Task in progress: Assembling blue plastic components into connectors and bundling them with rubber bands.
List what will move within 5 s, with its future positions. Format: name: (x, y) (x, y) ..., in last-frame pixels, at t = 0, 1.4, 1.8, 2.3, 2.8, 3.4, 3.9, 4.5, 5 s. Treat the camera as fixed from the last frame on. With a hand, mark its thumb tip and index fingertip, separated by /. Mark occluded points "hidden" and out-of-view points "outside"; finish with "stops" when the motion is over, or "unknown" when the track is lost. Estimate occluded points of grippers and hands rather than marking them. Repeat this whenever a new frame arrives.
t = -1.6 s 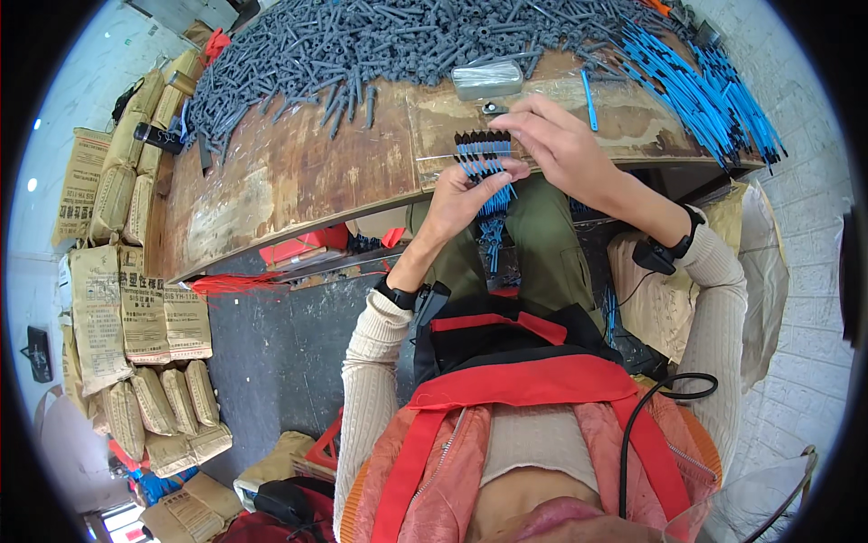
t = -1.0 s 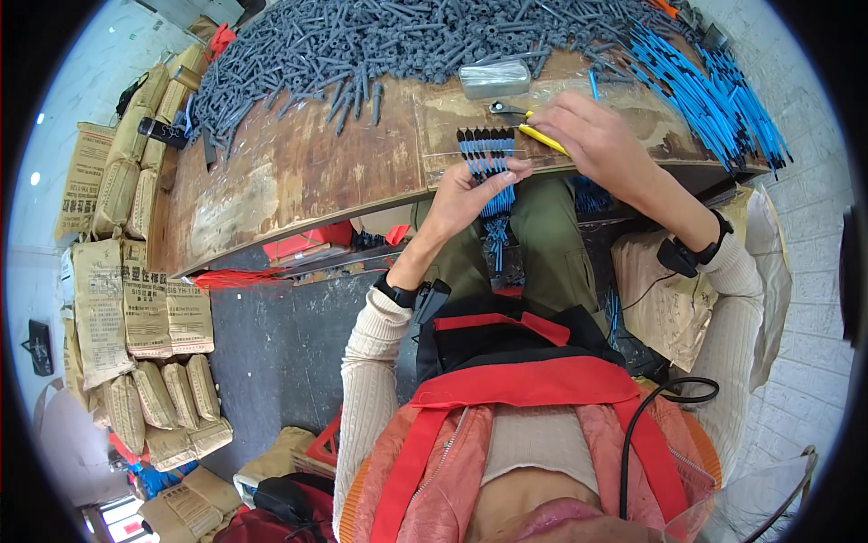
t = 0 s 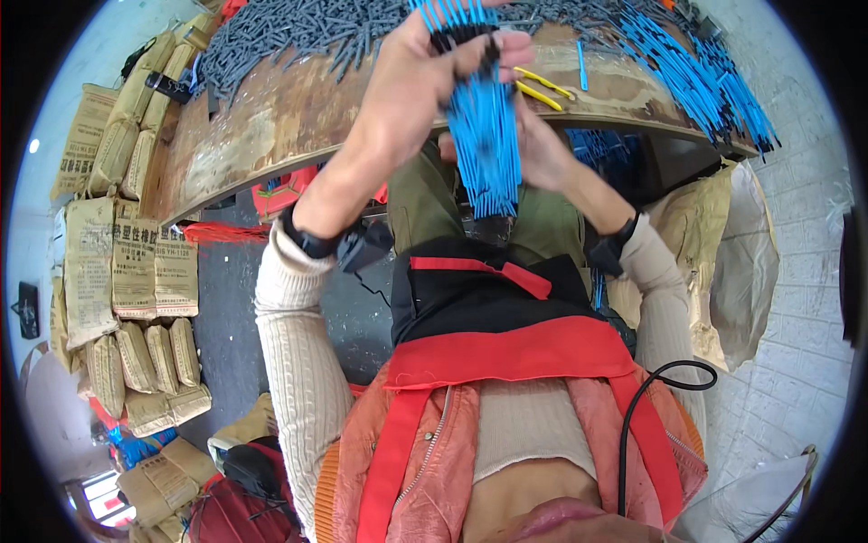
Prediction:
bundle of blue ribs with black tips: (481, 115) (459, 111) (460, 133) (462, 158) (463, 149) (466, 153) stops
left hand: (495, 46)/(502, 14) (463, 122)/(469, 103) (451, 143)/(439, 109) (471, 147)/(483, 110) (458, 145)/(476, 113) (464, 150)/(477, 114) (460, 148)/(477, 114) (455, 147)/(478, 112) (448, 147)/(485, 109)
right hand: (512, 91)/(455, 119) (450, 97)/(441, 88) (444, 107)/(437, 100) (466, 152)/(452, 140) (549, 74)/(546, 66) (490, 90)/(488, 84) (503, 100)/(484, 85) (495, 94)/(474, 81) (486, 96)/(468, 85)

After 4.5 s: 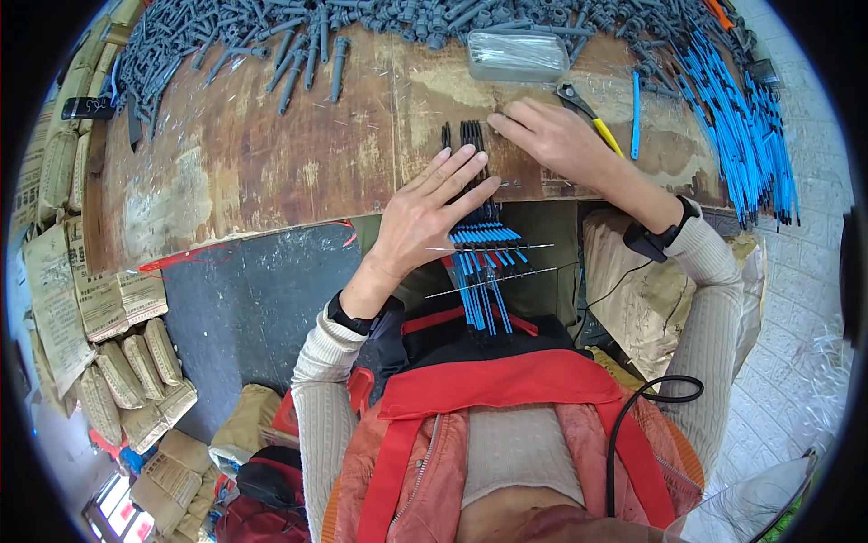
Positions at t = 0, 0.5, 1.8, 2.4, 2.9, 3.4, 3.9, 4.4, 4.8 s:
bundle of blue ribs with black tips: (480, 242) (478, 241) (488, 237) (500, 231) (501, 228) (501, 233) (496, 242) (492, 235) (491, 234)
gray plastic hub connector: hidden hidden hidden hidden hidden (431, 83) (441, 145) (460, 138) (455, 145)
left hand: (461, 221)/(500, 180) (451, 218)/(511, 178) (501, 222)/(509, 182) (508, 262)/(509, 240) (374, 31)/(374, 12) (439, 100)/(433, 56) (432, 157)/(434, 120) (441, 148)/(452, 122) (450, 169)/(449, 132)
right hand: (522, 138)/(495, 117) (507, 137)/(484, 118) (469, 229)/(459, 183) (488, 220)/(472, 194) (483, 226)/(468, 207) (486, 225)/(469, 209) (481, 224)/(462, 206) (477, 217)/(459, 201) (476, 215)/(459, 201)

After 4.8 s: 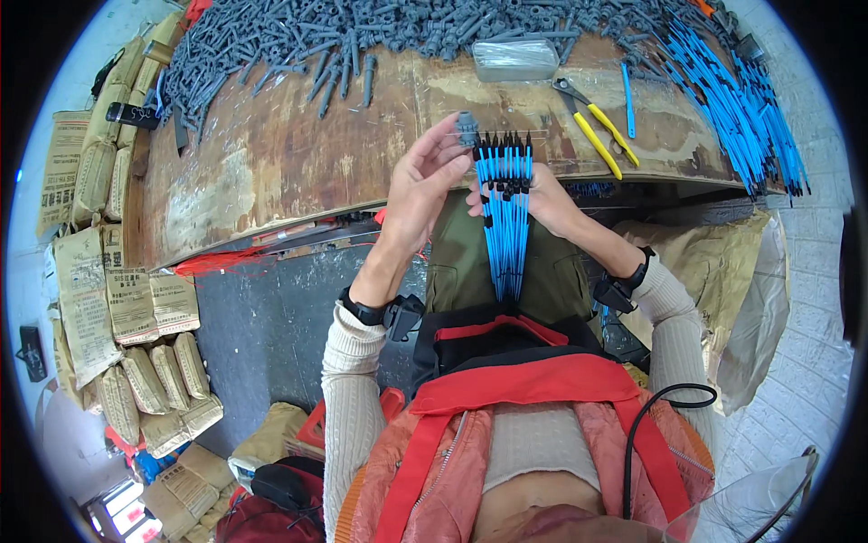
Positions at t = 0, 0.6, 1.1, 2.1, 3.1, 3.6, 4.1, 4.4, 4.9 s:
bundle of blue ribs with black tips: (506, 210) (502, 208) (499, 216) (507, 231) (505, 225) (507, 224) (507, 222) (504, 219) (515, 240)
gray plastic hub connector: (467, 129) (462, 126) (466, 132) (474, 142) (471, 134) (474, 129) (473, 126) (472, 126) (474, 152)
left hand: (463, 147)/(461, 120) (468, 142)/(456, 116) (470, 151)/(457, 122) (473, 160)/(465, 129) (467, 152)/(466, 126) (467, 144)/(473, 122) (462, 137)/(479, 116) (461, 137)/(474, 115) (461, 160)/(485, 138)
right hand: (491, 191)/(476, 184) (494, 187)/(485, 169) (506, 190)/(492, 170) (505, 196)/(489, 182) (500, 189)/(484, 184) (506, 202)/(487, 185) (497, 182)/(487, 168) (500, 172)/(491, 159) (503, 201)/(483, 200)

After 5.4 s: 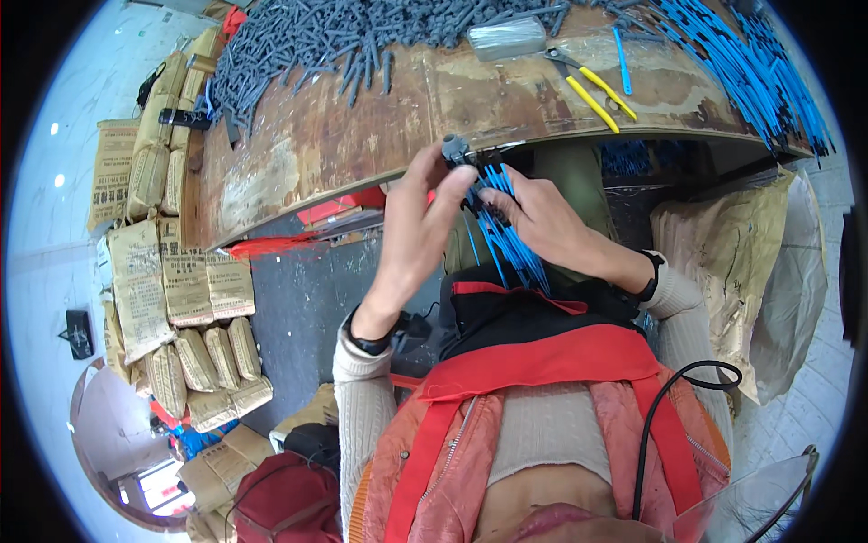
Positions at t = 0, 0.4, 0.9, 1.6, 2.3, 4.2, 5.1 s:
bundle of blue ribs with black tips: (502, 221) (501, 224) (507, 222) (487, 243) (461, 271) (494, 297) (493, 296)
yellow-handled pliers: (587, 87) (587, 87) (587, 87) (587, 87) (587, 87) (554, 191) (566, 229)
gray plastic hub connector: (456, 149) (451, 147) (457, 145) (433, 177) (399, 224) (468, 237) (475, 237)
left hand: (462, 165)/(458, 151) (450, 160)/(465, 149) (471, 154)/(479, 142) (449, 182)/(453, 172) (437, 242)/(430, 213) (497, 245)/(484, 244) (528, 272)/(522, 223)
right hand: (487, 190)/(490, 188) (484, 200)/(491, 201) (481, 198)/(492, 198) (462, 226)/(467, 221) (468, 246)/(456, 238) (580, 201)/(508, 179) (578, 247)/(563, 198)

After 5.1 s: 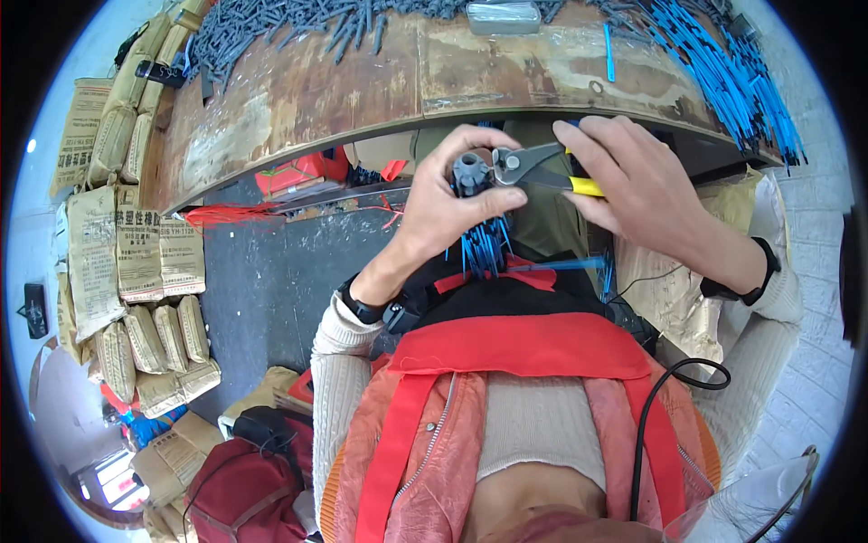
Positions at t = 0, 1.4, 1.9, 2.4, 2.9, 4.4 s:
bundle of blue ribs with black tips: (483, 233) (490, 199) (475, 197) (477, 211) (477, 215) (469, 203)
yellow-handled pliers: (563, 168) (561, 155) (543, 155) (537, 176) (538, 181) (523, 137)
gray plastic hub connector: (469, 171) (476, 150) (449, 142) (449, 159) (450, 167) (440, 146)
left hand: (522, 209)/(517, 163) (516, 184)/(502, 161) (495, 160)/(475, 140) (496, 188)/(482, 162) (500, 223)/(501, 169) (494, 187)/(489, 142)
right hand: (570, 191)/(565, 135) (566, 139)/(599, 201) (547, 174)/(538, 167) (545, 200)/(523, 176) (553, 212)/(541, 156) (539, 155)/(551, 121)

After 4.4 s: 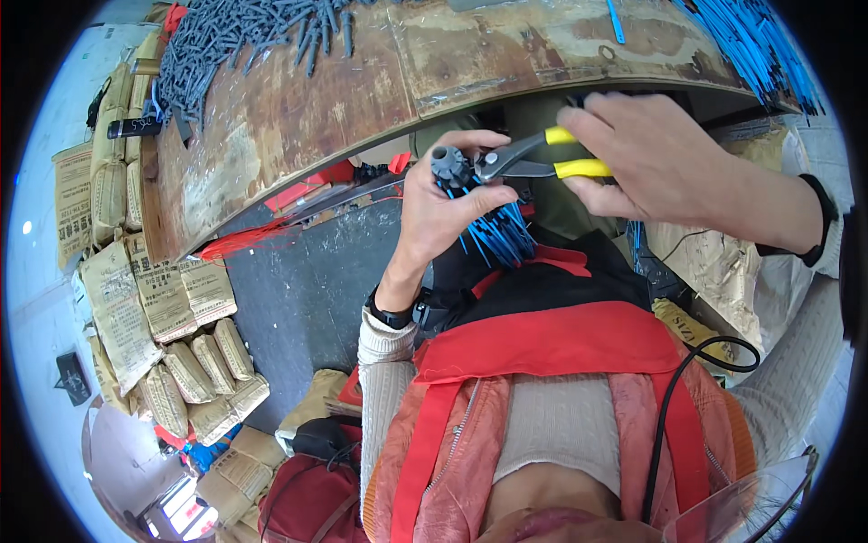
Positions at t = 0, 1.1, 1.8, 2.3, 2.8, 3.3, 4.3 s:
bundle of blue ribs with black tips: (494, 225) (490, 258) (483, 239) (442, 178) (524, 201) (507, 263) (526, 255)
yellow-handled pliers: (549, 153) (568, 209) (529, 170) (609, 40) stops
gray plastic hub connector: (449, 164) (467, 200) (440, 173) hidden hidden hidden hidden
left hand: (519, 205)/(505, 149) (521, 254)/(504, 210) (501, 187)/(478, 174) (263, 196)/(284, 198) (444, 202)/(458, 192) (495, 264)/(494, 249) (492, 288)/(504, 250)
right hand: (568, 166)/(577, 122) (575, 228)/(615, 232) (534, 198)/(561, 161) (519, 142)/(489, 83) (509, 235)/(506, 186) (512, 262)/(505, 246) (534, 234)/(526, 233)

